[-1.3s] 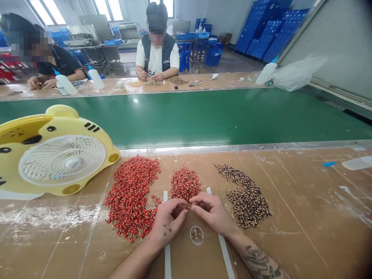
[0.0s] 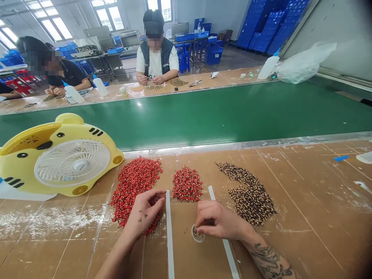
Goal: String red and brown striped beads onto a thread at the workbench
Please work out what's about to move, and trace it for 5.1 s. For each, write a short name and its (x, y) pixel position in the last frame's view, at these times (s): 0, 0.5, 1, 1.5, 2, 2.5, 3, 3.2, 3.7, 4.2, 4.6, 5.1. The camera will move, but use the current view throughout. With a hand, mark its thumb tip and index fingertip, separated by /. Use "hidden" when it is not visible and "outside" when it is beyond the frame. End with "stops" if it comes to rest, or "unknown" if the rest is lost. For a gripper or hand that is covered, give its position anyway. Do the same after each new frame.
wooden toothpick: (196, 229) (198, 232) (201, 229) (200, 215) (198, 215) (199, 230) stops
red bead: hidden (183, 205) (185, 209) (190, 215) (189, 215) (187, 213) (186, 210) (186, 210) (184, 205) (187, 205) stops
brown striped bead: hidden hidden hidden hidden hidden hidden hidden (239, 182) (199, 194) (189, 204) stops
left hand: (165, 199)/(169, 198) (184, 206)/(181, 205) (185, 212)/(186, 210) (190, 217)/(191, 217) (189, 217)/(191, 217) (185, 214)/(187, 212) (185, 212)/(187, 210) (186, 213)/(186, 210) (185, 208)/(186, 205) (188, 208)/(189, 207) (188, 208)/(190, 208) (187, 208)/(190, 210)
right hand: (196, 229)/(198, 232) (198, 227)/(203, 232) (202, 223)/(207, 230) (204, 210)/(205, 216) (203, 208)/(209, 217) (220, 191)/(220, 195) (243, 185)/(239, 186) (241, 182)/(239, 185) (202, 194)/(200, 195) (190, 204)/(191, 206) (189, 206)/(190, 209) (190, 206)/(190, 209)

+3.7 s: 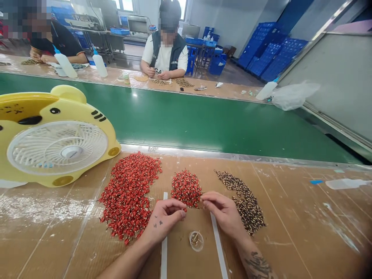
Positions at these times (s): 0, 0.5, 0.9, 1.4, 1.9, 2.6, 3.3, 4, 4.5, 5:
red bead: (185, 210) (190, 212) (189, 211) (190, 213) (190, 216) (184, 204) hidden hidden hidden hidden
brown striped bead: (201, 200) (192, 210) (191, 210) (192, 213) (192, 216) hidden hidden hidden hidden hidden
left hand: (186, 214)/(187, 211) (190, 214)/(191, 213) (190, 215)/(191, 215) (189, 215)/(191, 216) (187, 218)/(190, 220) (181, 205)/(184, 207) (151, 202)/(149, 209) (161, 202)/(164, 208) (157, 202)/(158, 208) (183, 215)/(186, 214)
right hand: (206, 201)/(201, 201) (193, 211)/(193, 212) (192, 213)/(192, 215) (192, 213)/(192, 215) (191, 216)/(191, 220) (197, 207)/(193, 206) (199, 238)/(195, 231) (198, 235)/(199, 236) (198, 236)/(199, 237) (199, 234)/(200, 238)

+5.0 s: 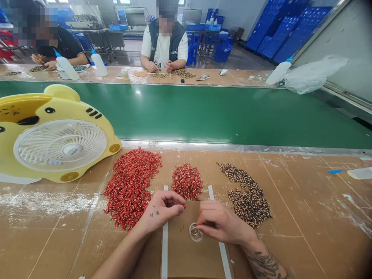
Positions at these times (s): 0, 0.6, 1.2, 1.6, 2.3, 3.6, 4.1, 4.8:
wooden toothpick: (194, 228) (205, 218) (199, 210) (199, 208) (197, 228) stops
left hand: (182, 206)/(185, 206) (190, 211)/(190, 208) (191, 212)/(191, 211) (190, 209)/(190, 208) (189, 210)/(188, 207) (191, 209)/(191, 207) stops
right hand: (198, 225)/(200, 229) (213, 216)/(214, 221) (207, 208)/(209, 214) (211, 206)/(215, 216) (244, 187)/(242, 187) (196, 204)/(195, 205) (195, 206)/(193, 211) (194, 207)/(193, 208)

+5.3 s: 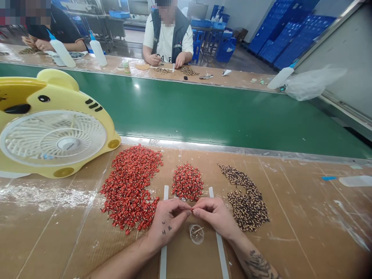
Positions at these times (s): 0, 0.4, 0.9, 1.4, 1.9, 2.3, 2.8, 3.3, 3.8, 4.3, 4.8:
wooden toothpick: (198, 230) (198, 230) (198, 230) (197, 231) (196, 231) (196, 230) (199, 234) (200, 216) (197, 213) (196, 231) (196, 231)
left hand: (188, 212)/(192, 214) (185, 207)/(189, 209) (177, 176)/(183, 176) (155, 201)/(158, 206) (156, 202)/(161, 206) (186, 217)/(186, 216) (191, 217)/(194, 216) (190, 217)/(195, 214) (190, 216)/(193, 212) (189, 215)/(190, 212) (190, 216)/(191, 214)
right hand: (193, 210)/(192, 215) (193, 207)/(191, 209) (197, 209)/(194, 210) (200, 234)/(200, 231) (200, 229)/(201, 232) (200, 231)/(201, 232) (204, 232)/(207, 237) (209, 214)/(209, 220) (206, 209)/(211, 219) (216, 202)/(219, 207) (241, 187)/(236, 186)

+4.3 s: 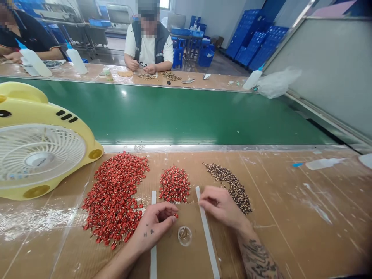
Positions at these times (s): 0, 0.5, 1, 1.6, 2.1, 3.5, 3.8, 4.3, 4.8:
red bead: (176, 216) (176, 216) (176, 217) (179, 217) (175, 210) (176, 211) (177, 215) (176, 206) hidden
brown striped bead: hidden hidden (229, 182) (225, 182) (180, 206) (177, 210) (179, 215) (178, 206) hidden
left hand: (176, 218)/(178, 215) (177, 219)/(178, 217) (176, 219)/(178, 218) (176, 219)/(178, 218) (174, 213)/(175, 214) (173, 214)/(175, 216) (175, 217)/(174, 222) (173, 209)/(174, 212) (162, 184)/(166, 182)
right hand: (201, 201)/(204, 206) (225, 183)/(221, 183) (231, 183)/(227, 183) (225, 183)/(222, 184) (180, 208)/(180, 207) (179, 211)/(177, 214) (179, 213)/(179, 218) (180, 207)/(178, 210) (187, 209)/(187, 215)

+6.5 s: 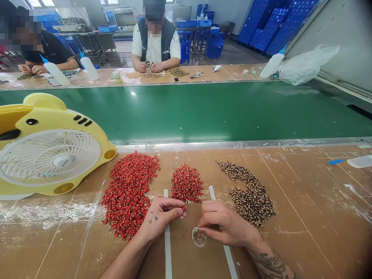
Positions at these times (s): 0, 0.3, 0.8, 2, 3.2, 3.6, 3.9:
wooden toothpick: (198, 232) (202, 231) (199, 213) (198, 234) stops
red bead: (184, 208) (186, 210) (189, 215) (189, 212) (187, 213) (187, 209) (189, 210)
brown striped bead: hidden hidden hidden hidden (233, 178) (193, 208) (191, 210)
left hand: (185, 210)/(185, 207) (187, 212)/(186, 210) (191, 218)/(191, 214) (189, 215)/(189, 212) (190, 215)/(189, 211) (187, 212)/(190, 211) (188, 213)/(191, 214)
right hand: (200, 229)/(202, 235) (207, 227)/(210, 232) (208, 211)/(209, 216) (238, 179)/(234, 181) (234, 179)/(232, 181) (194, 209)/(193, 212) (193, 211)/(194, 215)

